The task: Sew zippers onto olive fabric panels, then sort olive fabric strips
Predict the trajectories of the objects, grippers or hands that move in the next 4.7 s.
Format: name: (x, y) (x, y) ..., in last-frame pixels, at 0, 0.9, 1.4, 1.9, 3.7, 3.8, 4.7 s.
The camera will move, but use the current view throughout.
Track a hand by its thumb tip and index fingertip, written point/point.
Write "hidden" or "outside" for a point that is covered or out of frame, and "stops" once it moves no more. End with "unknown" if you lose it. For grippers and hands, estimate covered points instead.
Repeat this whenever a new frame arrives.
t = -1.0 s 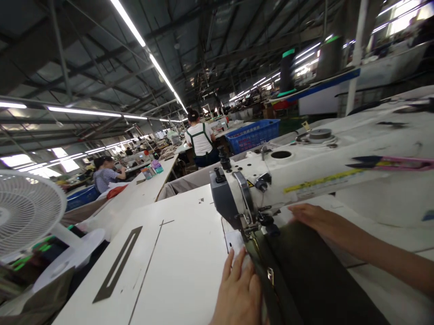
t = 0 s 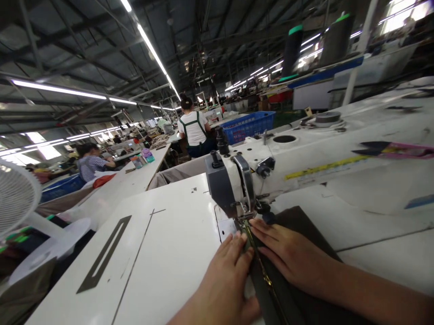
olive fabric panel with brass zipper: (295, 266) (297, 267) (289, 248) (302, 271) (289, 251) (288, 250) (285, 238)
left hand: (261, 296)/(256, 251) (261, 290)/(256, 246) (258, 271)/(259, 257) (253, 295)/(266, 275) (260, 292)/(261, 272) unknown
right hand: (264, 245)/(249, 231) (261, 240)/(247, 228) (270, 258)/(260, 260) (298, 319)/(272, 304) (271, 288)/(261, 260) (271, 287)/(259, 258) (269, 263)/(254, 242)

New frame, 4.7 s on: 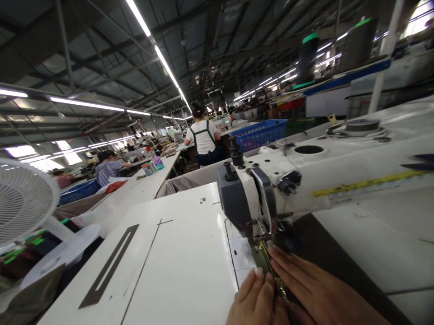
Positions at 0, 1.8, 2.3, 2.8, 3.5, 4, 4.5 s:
olive fabric panel with brass zipper: (312, 266) (297, 257) (303, 259) (310, 265) (303, 251) (302, 253) (302, 254)
left hand: (271, 301)/(277, 296) (266, 266)/(269, 267) (264, 278)/(269, 269) (267, 281)/(271, 278) (262, 257)/(263, 264) unknown
right hand: (294, 298)/(272, 268) (271, 241)/(272, 249) (293, 301)/(268, 271) (301, 299)/(267, 281) (288, 275)/(261, 262) unknown

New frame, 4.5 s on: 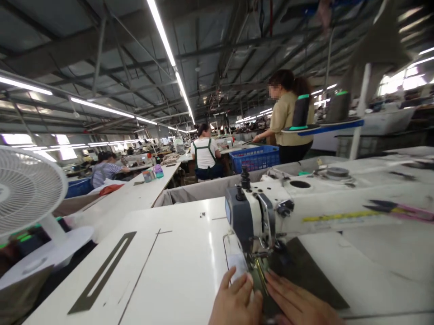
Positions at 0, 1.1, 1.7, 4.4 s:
olive fabric panel with brass zipper: (295, 278) (286, 270) (285, 269) (297, 291)
left hand: (259, 300)/(262, 299) (259, 283)/(255, 284) (260, 283)/(252, 285) (254, 302)/(257, 282)

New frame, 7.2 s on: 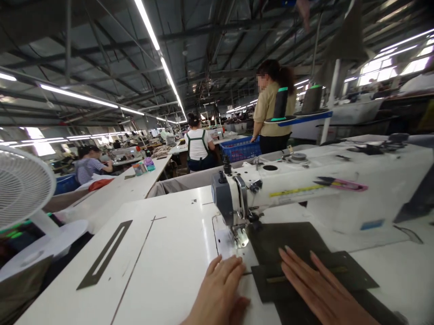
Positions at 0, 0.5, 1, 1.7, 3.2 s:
olive fabric panel with brass zipper: (302, 271) outside outside outside outside
left hand: (240, 301)/(248, 267) outside outside outside outside/(165, 310)

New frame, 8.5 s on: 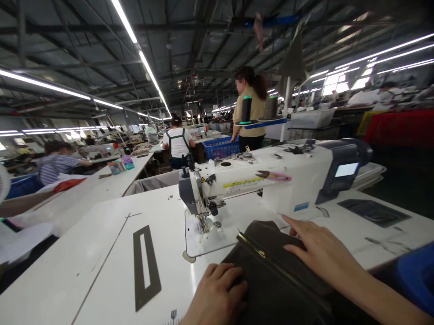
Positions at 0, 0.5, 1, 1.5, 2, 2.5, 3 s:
olive fabric panel with brass zipper: (275, 275) (244, 281) (234, 284) (257, 302) (255, 290) (247, 275) (241, 257)
left hand: (245, 305)/(248, 286) (209, 264)/(219, 262) (225, 241)/(239, 243) (249, 287)/(245, 282) (221, 308)/(222, 282) (230, 324)/(217, 258) (229, 310)/(214, 246)
right hand: (290, 243)/(283, 219) (275, 300)/(277, 316) unknown

